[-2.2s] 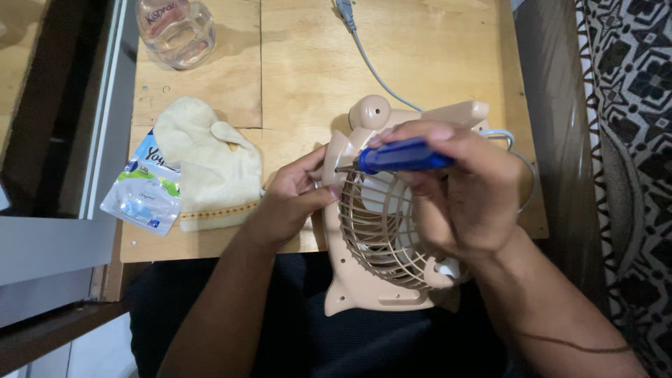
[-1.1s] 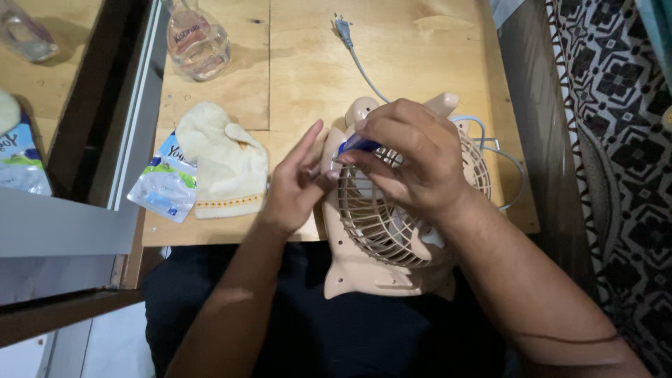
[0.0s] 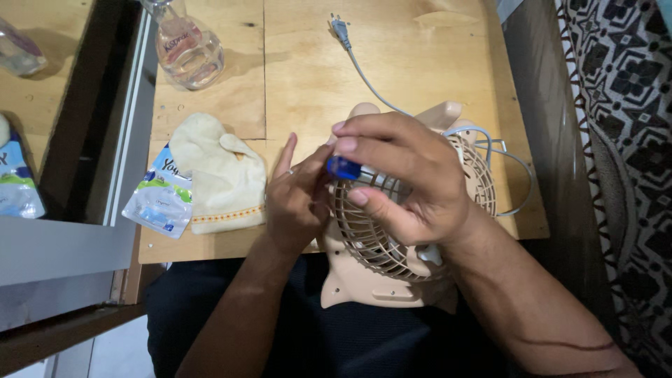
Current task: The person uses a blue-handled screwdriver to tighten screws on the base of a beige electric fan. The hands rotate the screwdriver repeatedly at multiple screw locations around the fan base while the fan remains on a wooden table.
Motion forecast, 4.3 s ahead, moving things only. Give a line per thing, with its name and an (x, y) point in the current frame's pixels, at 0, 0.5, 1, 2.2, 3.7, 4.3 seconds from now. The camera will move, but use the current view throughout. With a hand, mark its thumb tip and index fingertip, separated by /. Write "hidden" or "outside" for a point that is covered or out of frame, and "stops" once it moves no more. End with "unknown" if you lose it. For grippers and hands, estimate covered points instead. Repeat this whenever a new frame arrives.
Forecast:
blue-handled screwdriver: (342, 168) (342, 178) (356, 169) (350, 167) (352, 173) (344, 164)
left hand: (332, 174)/(330, 144) (335, 175)/(325, 147) (330, 172)/(321, 146) (324, 175)/(323, 143) (331, 172)/(303, 132) (326, 175)/(305, 135)
right hand: (347, 192)/(343, 144) (336, 187)/(332, 164) (346, 194)/(345, 134) (345, 189)/(337, 146) (339, 217)/(341, 162) (342, 185)/(358, 128)

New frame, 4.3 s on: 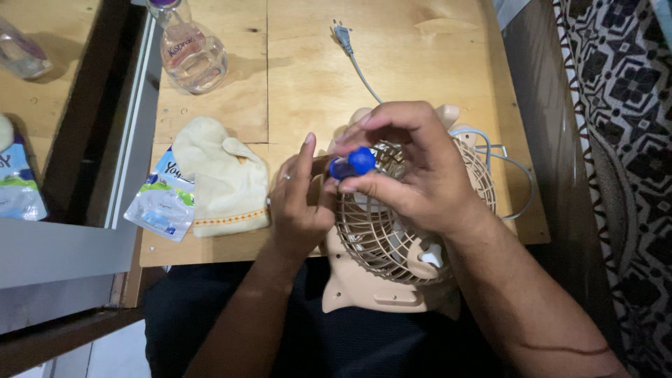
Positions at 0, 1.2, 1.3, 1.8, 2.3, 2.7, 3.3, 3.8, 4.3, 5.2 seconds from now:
blue-handled screwdriver: (350, 165) (347, 173) (346, 176) (345, 183) (344, 176) (347, 177) (348, 178) (349, 173) (339, 173) (342, 176)
left hand: (329, 177)/(310, 136) (332, 177)/(328, 153) (334, 179)/(327, 145) (335, 182)/(340, 163) stops
right hand: (347, 186)/(364, 129) (357, 188)/(342, 167) (360, 198)/(343, 172) (352, 187)/(341, 172) (339, 191)/(343, 161) (355, 184)/(341, 161) (352, 189)/(348, 161) (340, 185)/(357, 154) (353, 189)/(346, 168) (342, 192)/(350, 155)

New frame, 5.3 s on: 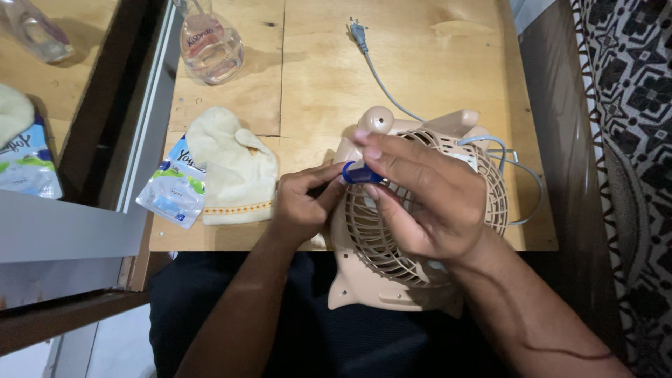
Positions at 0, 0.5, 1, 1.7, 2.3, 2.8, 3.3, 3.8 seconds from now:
blue-handled screwdriver: (359, 173) (356, 169) (352, 175) (353, 176) (429, 135) (457, 152) (451, 217) (453, 162)
beige electric fan: (412, 214) (412, 215) (410, 214) (415, 217) (407, 219) (403, 225) (398, 237) (396, 240)
left hand: (344, 181)/(350, 165) (343, 183)/(350, 166) (343, 182)/(349, 167) (344, 183)/(349, 168) (344, 180)/(337, 134) (338, 171)/(332, 162) (340, 196)/(350, 137) (332, 189)/(347, 138)
right hand: (377, 183)/(374, 159) (370, 175)/(379, 152) (365, 184)/(364, 160) (362, 181)/(369, 154) (469, 135)/(501, 114) (494, 174)/(536, 163) (479, 251)/(530, 259) (490, 173)/(529, 163)

